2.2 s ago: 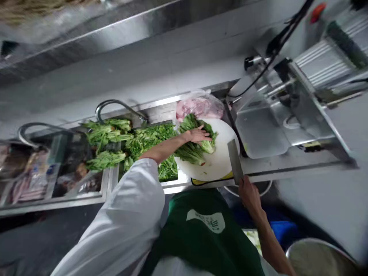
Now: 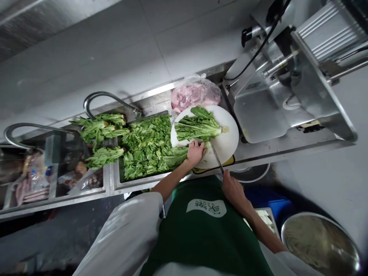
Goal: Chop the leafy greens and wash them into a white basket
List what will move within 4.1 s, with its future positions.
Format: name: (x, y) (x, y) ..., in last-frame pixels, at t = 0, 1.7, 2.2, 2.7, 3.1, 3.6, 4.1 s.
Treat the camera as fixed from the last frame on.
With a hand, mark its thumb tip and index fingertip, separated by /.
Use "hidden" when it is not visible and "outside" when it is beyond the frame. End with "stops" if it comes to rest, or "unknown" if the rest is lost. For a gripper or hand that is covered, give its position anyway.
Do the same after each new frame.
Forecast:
steel cleaver: (217, 159) (238, 152) (241, 149) (243, 147) (245, 144) (209, 146) (203, 145)
slender bunch of leafy greens: (179, 156) (190, 156) (190, 156) (190, 153) (193, 145) (186, 145) (185, 145)
pale green stem trimmings: (225, 130) (165, 172) hidden hidden hidden hidden hidden
left hand: (206, 149)/(202, 146) (161, 166)/(166, 166) (104, 257)/(108, 257) (181, 166)/(178, 157) (189, 155)/(198, 148) (204, 149)/(204, 148) (203, 151)/(204, 149)
right hand: (228, 181)/(224, 176) (246, 166)/(247, 169) unknown

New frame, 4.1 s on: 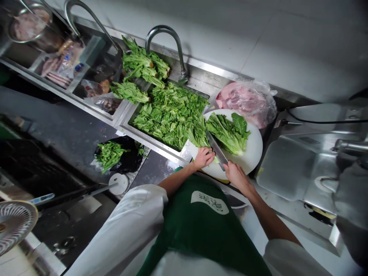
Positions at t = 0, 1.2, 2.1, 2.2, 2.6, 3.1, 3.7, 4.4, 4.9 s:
steel cleaver: (219, 152) (217, 168) (213, 166) (210, 163) (208, 163) (215, 166) (209, 160) (222, 166) (240, 177)
left hand: (214, 156)/(215, 155) (206, 162)/(207, 160) (204, 162)/(205, 159) (203, 162)/(204, 159) (202, 161)/(203, 159) (206, 161)/(207, 159) (203, 161)/(205, 159) (204, 160)/(206, 158) (224, 154)/(224, 152)
right hand: (225, 165)/(226, 167) (232, 189)/(232, 186) (225, 182)/(226, 184) (224, 181)/(225, 182) (221, 179)/(223, 182) (225, 182)/(226, 184) (220, 178)/(222, 180) (233, 185)/(235, 188) (248, 197)/(249, 200)

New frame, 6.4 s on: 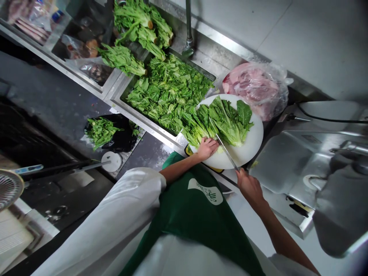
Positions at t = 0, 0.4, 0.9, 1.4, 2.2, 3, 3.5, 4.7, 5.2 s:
steel cleaver: (227, 152) (225, 151) (222, 149) (222, 149) (225, 154) (248, 140) (240, 134) (238, 150) (236, 147)
left hand: (218, 147)/(219, 145) (218, 147)/(218, 146) (217, 148)/(218, 146) (216, 148)/(217, 147) (216, 148)/(216, 148) (234, 135)/(232, 135) (232, 134)/(232, 134) (231, 139)/(230, 139) (228, 139)/(228, 139)
right hand: (236, 172)/(238, 175) (234, 169)/(235, 171) (232, 169)/(234, 172) (231, 170)/(233, 172) (234, 171)/(234, 173) (257, 160)/(258, 161) (248, 150)/(249, 153) (245, 171)/(243, 171) (242, 164)/(241, 165)

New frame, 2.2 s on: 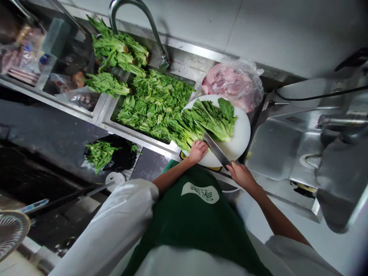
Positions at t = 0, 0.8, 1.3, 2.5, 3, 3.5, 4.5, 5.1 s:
steel cleaver: (217, 152) (235, 134) (227, 130) (229, 145) (226, 143) (222, 138) (222, 141) (250, 159)
slender bunch of leafy greens: (186, 130) (194, 131) (188, 129) (193, 132) stops
left hand: (207, 148)/(208, 148) (220, 132)/(219, 133) (219, 132)/(219, 131) (220, 136)/(219, 137) (217, 137)/(217, 137) (216, 138)/(216, 138) (214, 136)/(215, 137) (234, 132)/(228, 130)
right hand: (228, 167)/(230, 169) (247, 151)/(249, 153) (238, 144)/(240, 146) (239, 165)/(239, 165) (235, 158)/(235, 160) (231, 157)/(231, 159) (230, 157)/(230, 160) (250, 175)/(248, 179)

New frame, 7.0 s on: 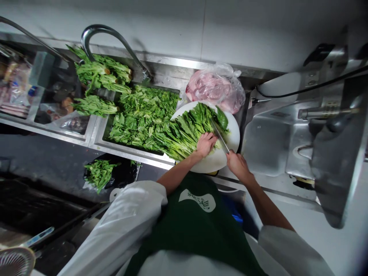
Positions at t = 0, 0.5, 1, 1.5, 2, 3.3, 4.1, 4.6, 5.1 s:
steel cleaver: (221, 137) (217, 135) (220, 141) (219, 141) (241, 132) (226, 133) (230, 146) (223, 144) (226, 144)
slender bunch of leafy greens: (177, 142) (177, 142) (177, 142) (177, 142) (181, 143) (194, 140) (197, 153) stops
broad bunch of leafy greens: (203, 124) (203, 125) (203, 126) (203, 124) (207, 129) (203, 132) (203, 137) (202, 140) (199, 139)
left hand: (216, 141)/(216, 141) (214, 141)/(216, 142) (213, 142)/(215, 143) (213, 142)/(214, 143) (186, 160)/(189, 152) (192, 147)/(210, 132) (213, 131)/(212, 116) (201, 158)/(200, 130) (198, 163)/(205, 138)
right hand: (228, 156)/(229, 158) (225, 156)/(227, 157) (225, 157)/(226, 159) (224, 159)/(226, 161) (244, 152)/(247, 154) (232, 150)/(232, 152) (225, 169)/(225, 166) (218, 167)/(217, 165) (223, 164)/(223, 164)

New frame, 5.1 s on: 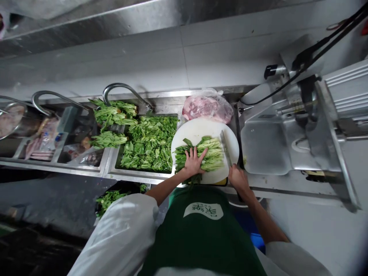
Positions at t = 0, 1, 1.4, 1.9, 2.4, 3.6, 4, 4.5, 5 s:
steel cleaver: (226, 150) (209, 142) (207, 145) (191, 145) (198, 155) stops
left hand: (205, 172)/(206, 147) (205, 162)/(199, 140) (184, 141)/(186, 141) (186, 151)/(186, 146) (197, 169)/(186, 150) (195, 171)/(197, 169) (199, 168)/(198, 167) (195, 169)/(197, 168) (198, 169)/(199, 169)
right hand: (228, 168)/(228, 169) (214, 158)/(214, 159) (213, 164)/(215, 166) (200, 164)/(200, 162) (206, 173)/(207, 174) stops

